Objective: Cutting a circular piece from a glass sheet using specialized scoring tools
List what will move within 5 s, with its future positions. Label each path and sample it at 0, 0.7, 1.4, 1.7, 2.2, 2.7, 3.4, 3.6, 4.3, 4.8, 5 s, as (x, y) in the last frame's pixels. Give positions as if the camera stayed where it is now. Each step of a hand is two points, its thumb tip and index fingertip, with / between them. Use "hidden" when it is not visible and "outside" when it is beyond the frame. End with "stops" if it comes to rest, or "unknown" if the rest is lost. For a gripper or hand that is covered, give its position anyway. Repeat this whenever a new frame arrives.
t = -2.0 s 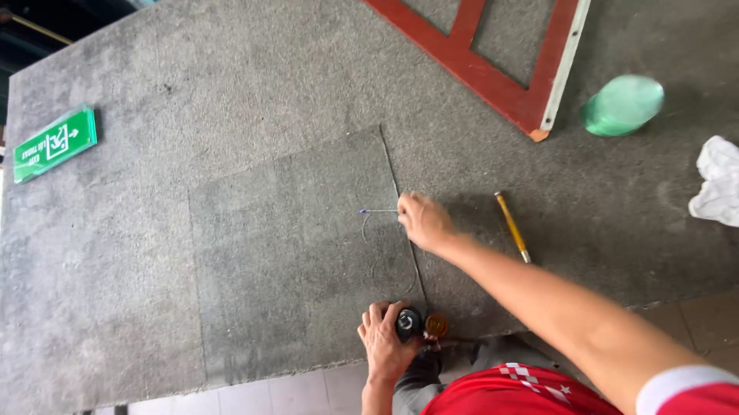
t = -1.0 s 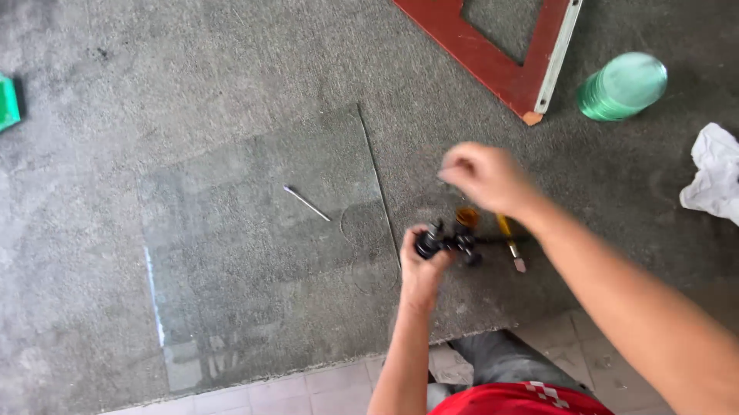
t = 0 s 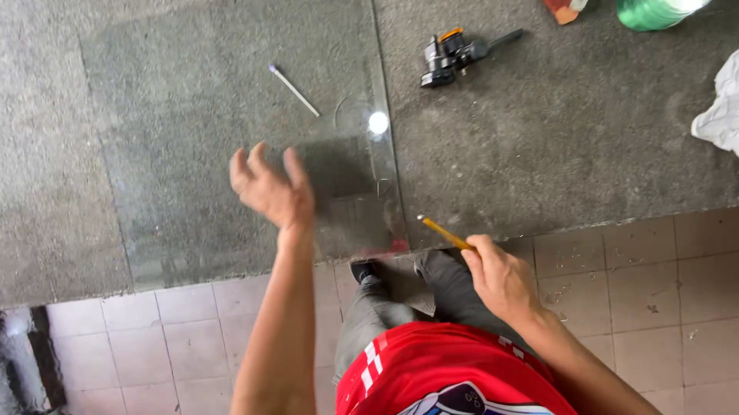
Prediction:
yellow-handled glass cutter: (457, 241) (398, 251) (448, 253) (455, 193) (404, 71) outside outside outside outside outside outside
large glass sheet: (242, 136) (242, 136) (242, 136) (253, 150) (254, 154) (242, 147) stops
left hand: (289, 152)/(258, 144) (261, 196)/(219, 188) (281, 169)/(253, 168) (321, 97)/(282, 96) (226, 108)/(199, 115) (206, 107)/(164, 104) (198, 100)/(159, 99) (195, 98)/(159, 99) stops
right hand: (466, 255)/(468, 246) (418, 256)/(422, 252) (453, 261)/(459, 268) (456, 206)/(454, 206) (409, 104)/(404, 109) outside outside outside outside outside outside/(319, 4)

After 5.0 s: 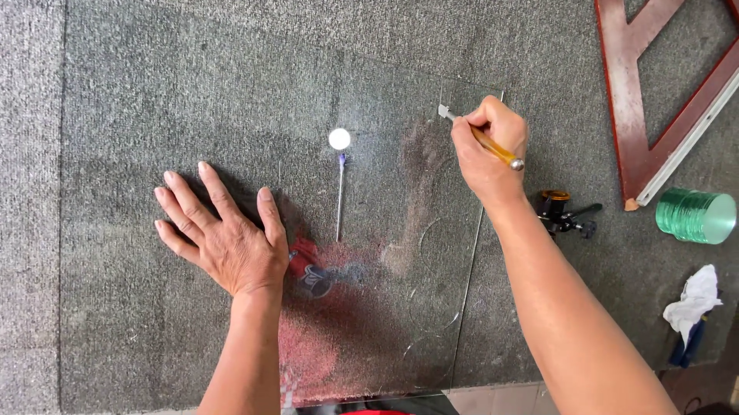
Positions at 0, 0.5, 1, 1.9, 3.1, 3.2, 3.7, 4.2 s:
yellow-handled glass cutter: (482, 137) (477, 171) (470, 205) (458, 269) (445, 346) (444, 351) (439, 377) (432, 413)
right hand: (462, 119)/(474, 137) (457, 151)/(467, 169) (452, 184)/(463, 204) (440, 246)/(450, 267) (427, 320)/(436, 341) (427, 325)/(435, 346) (421, 351)/(431, 372) (416, 384)/(428, 409)

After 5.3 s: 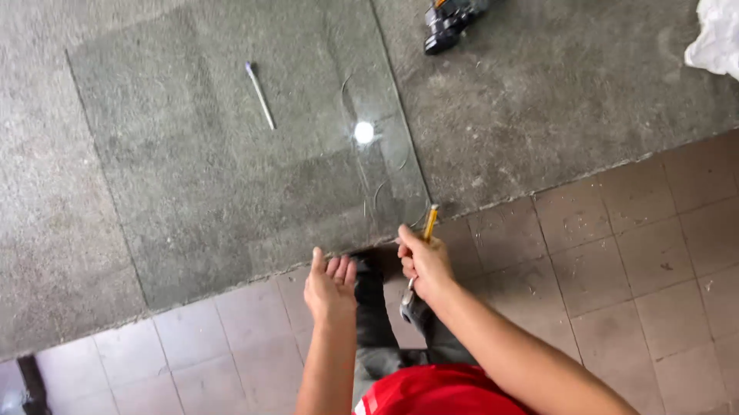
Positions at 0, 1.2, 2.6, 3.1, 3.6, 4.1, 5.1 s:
yellow-handled glass cutter: (423, 244) (399, 279) (432, 264) (510, 141) (460, 161) (433, 177) (393, 199)
large glass sheet: (248, 133) (268, 156) (123, 150) (250, 247) stops
narrow glass strip: hidden hidden (357, 121) (357, 121) (366, 123) (365, 134) (362, 144)
left hand: (318, 247)/(325, 260) (315, 267)/(339, 266) (230, 238)/(253, 255) (391, 266)/(396, 271) (382, 235)/(394, 239) (388, 231)/(396, 234) (394, 242)/(398, 241)
right hand: (400, 225)/(399, 242) (374, 264)/(386, 278) (405, 260)/(405, 277) (489, 134)/(481, 148) (441, 176)/(437, 175) (415, 192)/(422, 186) (380, 216)/(384, 209)

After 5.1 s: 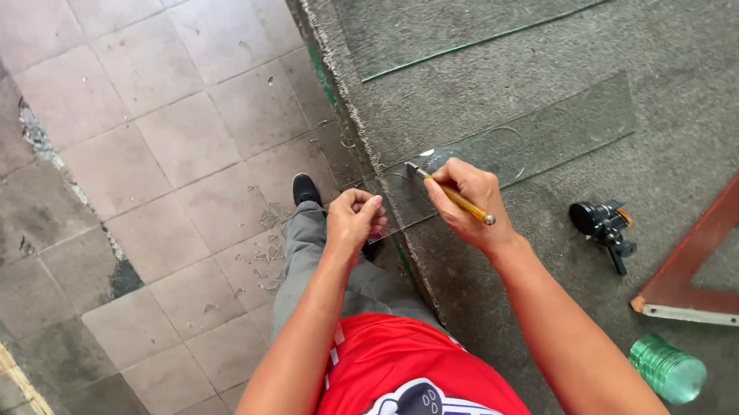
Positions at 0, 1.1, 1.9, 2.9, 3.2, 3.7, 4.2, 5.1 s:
yellow-handled glass cutter: (450, 194) (475, 214) (481, 208) (516, 359) (508, 346) (500, 342) outside outside
narrow glass strip: (499, 152) (491, 162) (521, 150) (520, 143) stops
small round-cut glass piece: hidden (374, 215) (366, 224) (501, 265) (499, 267) (492, 266) (470, 273) (425, 383)
left hand: (379, 198)/(377, 202) (371, 204)/(371, 207) (358, 208)/(359, 207) (459, 258)/(459, 242) (475, 258)/(487, 241) (495, 259)/(509, 234) (481, 262)/(482, 257) (442, 381)/(441, 375)
right hand: (428, 181)/(436, 185) (481, 214)/(470, 171) (480, 211)/(469, 176) (515, 333)/(516, 339) (509, 322)/(512, 330) (502, 317)/(503, 333) (487, 402)/(476, 393) outside

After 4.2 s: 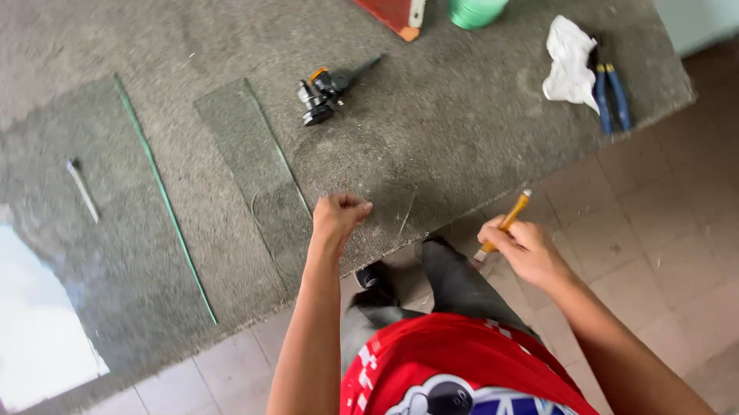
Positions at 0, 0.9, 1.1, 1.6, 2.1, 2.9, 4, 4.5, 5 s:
yellow-handled glass cutter: (501, 229) (558, 286) (590, 287) (616, 291) (611, 287) (577, 260) (596, 261) (539, 258) (489, 201)
small round-cut glass piece: (383, 213) (483, 263) (510, 249) (524, 245) (522, 239) (521, 246) (513, 259) (484, 242) (409, 196)
left hand: (370, 207)/(367, 205) (480, 250)/(475, 249) (497, 250)/(485, 240) (515, 246)/(511, 245) (512, 242)/(508, 242) (521, 251)/(510, 251) (514, 262)/(508, 258) (471, 241)/(470, 246) (404, 185)/(394, 190)
right hand: (484, 230)/(480, 233) (556, 286)/(553, 294) (592, 288)/(584, 296) (617, 283)/(607, 290) (607, 277)/(603, 291) (577, 241)/(555, 251) (571, 260)/(574, 271) (520, 257)/(530, 276) (482, 208)/(478, 206)

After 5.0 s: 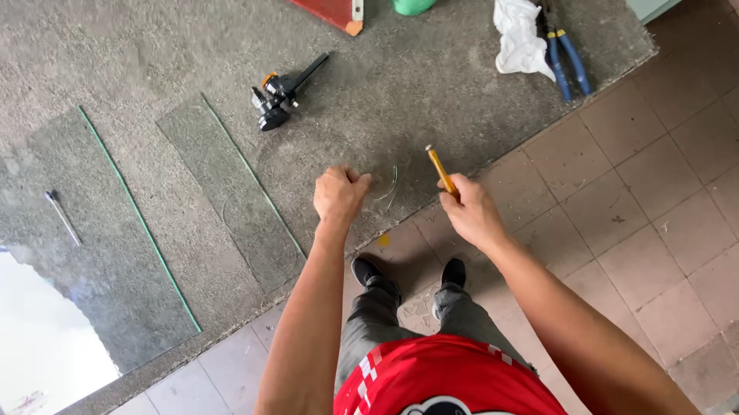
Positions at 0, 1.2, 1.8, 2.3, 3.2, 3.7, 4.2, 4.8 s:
yellow-handled glass cutter: (449, 186) (431, 149) (474, 143) (515, 145) (465, 167) (376, 178) (187, 71) (206, 152)
narrow glass strip: (231, 190) (231, 190) (231, 190) (231, 190) (231, 190) (231, 190) (258, 183) (255, 204)
small round-cut glass piece: (376, 190) (336, 152) (394, 88) stops
left hand: (368, 180)/(360, 187) (349, 165)/(306, 149) (283, 169)/(282, 167) (365, 129)/(345, 122) (402, 294)/(394, 296) (326, 295)/(321, 301) (326, 292)/(326, 295) (299, 287)/(308, 291)
right hand: (443, 194)/(441, 193) (426, 161)/(434, 164) (469, 154)/(467, 157) (504, 159)/(503, 163) (456, 180)/(459, 187) (370, 196)/(372, 202) (204, 89)/(199, 81) (206, 170)/(221, 173)

